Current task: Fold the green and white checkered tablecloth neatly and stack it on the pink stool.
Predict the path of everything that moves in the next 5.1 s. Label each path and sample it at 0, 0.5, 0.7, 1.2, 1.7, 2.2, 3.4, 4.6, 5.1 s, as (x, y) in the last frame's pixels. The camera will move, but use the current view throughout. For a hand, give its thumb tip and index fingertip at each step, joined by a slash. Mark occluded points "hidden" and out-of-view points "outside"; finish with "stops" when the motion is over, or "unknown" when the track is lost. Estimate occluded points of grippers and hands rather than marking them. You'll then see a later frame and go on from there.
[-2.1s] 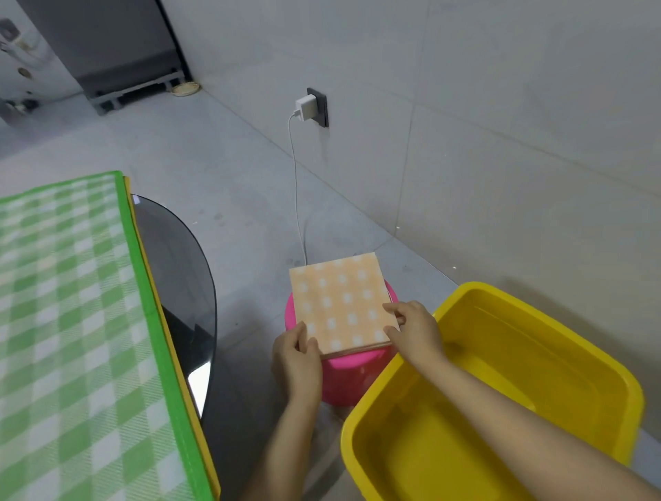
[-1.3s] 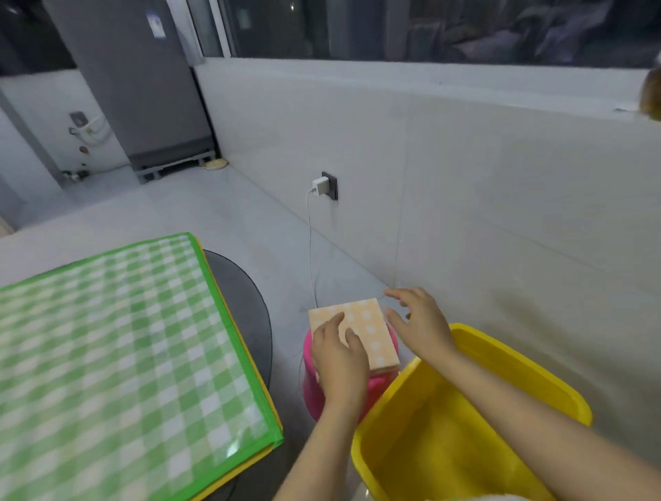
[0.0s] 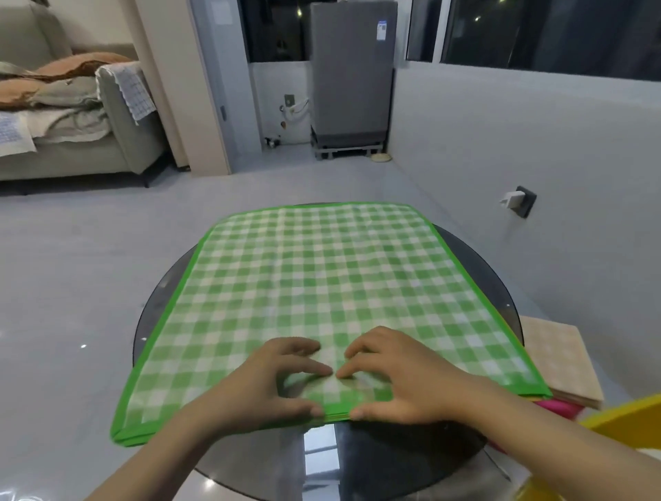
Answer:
green and white checkered tablecloth: (320, 294) (320, 294) (321, 291) (322, 292) (322, 283) (329, 309) (328, 309) (328, 306) (332, 300)
left hand: (327, 421)/(338, 378) (331, 421)/(339, 380) (320, 393)/(328, 394) (321, 390)/(321, 398) (319, 356)/(311, 366) (324, 322)/(304, 339) (329, 330)/(324, 288) (334, 327)/(325, 293) (276, 335)/(268, 300)
right hand: (348, 411)/(333, 373) (353, 414)/(338, 388) (354, 403)/(344, 392) (355, 397)/(358, 401) (369, 343)/(371, 343) (386, 306)/(380, 294) (356, 282)/(356, 274) (382, 309)/(380, 280) (346, 321)/(340, 288)

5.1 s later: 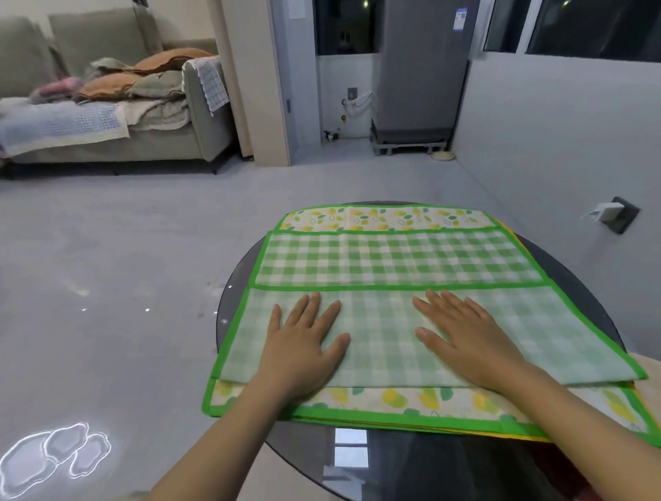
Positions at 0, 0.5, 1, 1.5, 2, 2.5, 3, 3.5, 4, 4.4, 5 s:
green and white checkered tablecloth: (398, 302) (396, 303) (388, 307) (387, 311) (403, 302) (408, 329) (405, 338) (402, 339) (397, 341) (398, 342) (404, 341)
left hand: (347, 332)/(338, 295) (317, 335)/(308, 299) (365, 255)/(360, 246) (360, 229)/(358, 229) (370, 218)/(369, 221) (375, 344)/(375, 342) (384, 373)/(364, 377) (408, 318)/(394, 282) (404, 321)/(396, 283) (407, 321)/(398, 283) (373, 312)/(370, 281)
right hand: (424, 328)/(412, 291) (415, 331)/(411, 297) (408, 260)/(406, 248) (414, 231)/(414, 230) (444, 218)/(451, 210) (461, 354)/(458, 340) (470, 389)/(456, 381) (419, 356)/(446, 357) (442, 309)/(447, 276) (497, 302)/(512, 274) (405, 309)/(403, 279)

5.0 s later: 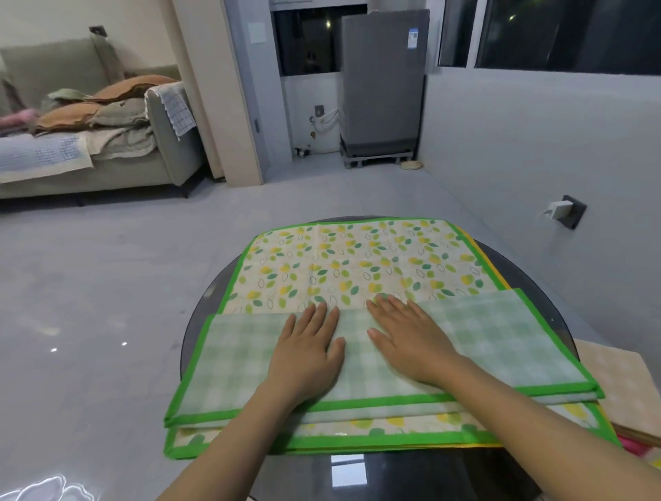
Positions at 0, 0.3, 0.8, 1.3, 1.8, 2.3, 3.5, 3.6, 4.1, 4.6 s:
green and white checkered tablecloth: (372, 356) (375, 357) (380, 356) (370, 355) (386, 350) (430, 362) (427, 355) (426, 349) (413, 337) (417, 341)
left hand: (339, 331)/(335, 299) (267, 333)/(259, 303) (270, 327)/(262, 304) (230, 325)/(220, 307) (232, 263)/(236, 264) (370, 259)/(361, 261) (394, 333)/(378, 318) (395, 341)/(374, 326) (409, 350)/(389, 310) (411, 352)/(389, 313)
right hand: (370, 325)/(368, 294) (369, 326)/(366, 295) (330, 344)/(321, 320) (303, 391)/(305, 331) (317, 382)/(313, 330) (413, 305)/(400, 306) (447, 346)/(442, 329) (448, 333)/(439, 317) (419, 347)/(415, 315) (452, 346)/(458, 310)

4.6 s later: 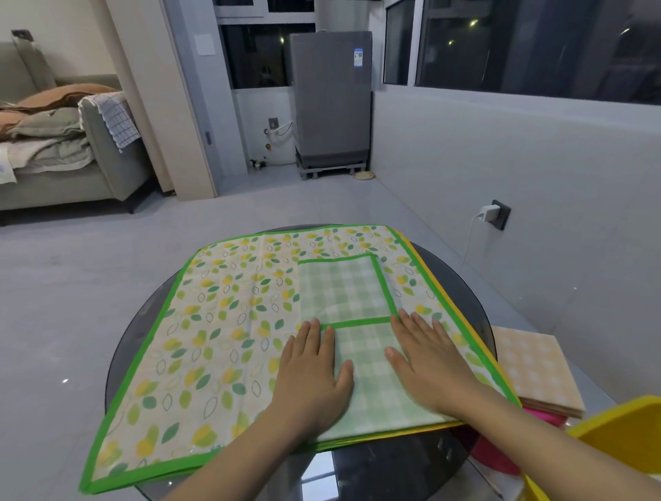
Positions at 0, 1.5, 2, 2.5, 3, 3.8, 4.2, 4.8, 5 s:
green and white checkered tablecloth: (356, 341) (357, 334) (365, 363) (367, 373) (362, 374) (366, 370) (397, 359) (585, 292) (635, 296)
left hand: (348, 351)/(329, 316) (296, 296)/(305, 306) (298, 316)/(311, 324) (346, 335)/(341, 301) (349, 346)/(333, 309) (310, 330)/(306, 332) (329, 302)/(325, 297) (539, 233)/(530, 239) (593, 238)/(572, 266)
right hand: (387, 342)/(393, 308) (400, 287)/(397, 300) (396, 311)/(402, 316) (378, 318)/(363, 296) (368, 338)/(372, 302) (405, 327)/(412, 319) (462, 289)/(462, 292) outside outside

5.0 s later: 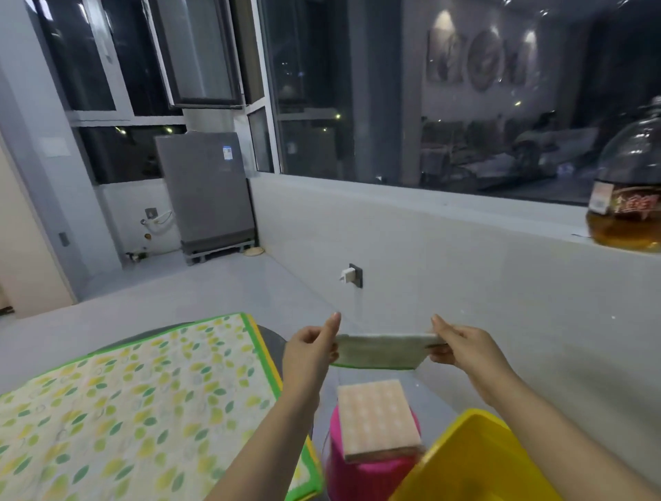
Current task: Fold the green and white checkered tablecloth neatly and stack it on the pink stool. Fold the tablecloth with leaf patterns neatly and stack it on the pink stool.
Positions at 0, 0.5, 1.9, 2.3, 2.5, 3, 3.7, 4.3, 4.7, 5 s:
green and white checkered tablecloth: (382, 350) (387, 367) (378, 412) (386, 412) stops
leaf-patterned tablecloth: (145, 418) (145, 418) (145, 418) (145, 418) (145, 418) (145, 418) (145, 418) (174, 427) (168, 421) (180, 442)
left hand: (339, 315)/(337, 337) (357, 387)/(350, 365) (358, 438)/(349, 427) (374, 388)/(363, 367) (337, 362)/(329, 338) (133, 471)/(150, 439) outside outside outside outside
right hand: (431, 317)/(425, 336) (424, 382)/(426, 372) (407, 431)/(407, 413) (401, 380)/(400, 359) (373, 355)/(369, 336) (187, 439)/(173, 419) outside outside (125, 496)/(137, 500) (127, 470)/(135, 479)

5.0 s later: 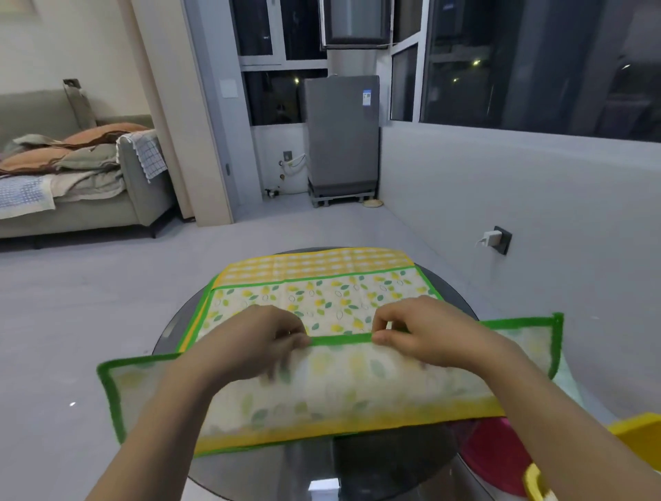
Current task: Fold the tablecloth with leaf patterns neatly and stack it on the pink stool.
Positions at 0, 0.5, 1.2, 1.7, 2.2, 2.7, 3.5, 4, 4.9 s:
left hand: (308, 331)/(303, 348) (307, 307)/(307, 307) (326, 348)/(327, 338) (332, 360)/(328, 329) (333, 361)/(328, 329) (326, 359)/(323, 329) (245, 371)/(238, 342) (287, 301)/(289, 295) (288, 268)/(288, 272)
right hand: (370, 330)/(375, 339) (356, 300)/(353, 302) (345, 324)/(339, 317) (371, 354)/(367, 324) (408, 341)/(409, 315) (341, 346)/(337, 320) (339, 347)/(335, 323) (339, 304)/(337, 292) (355, 268)/(354, 271)

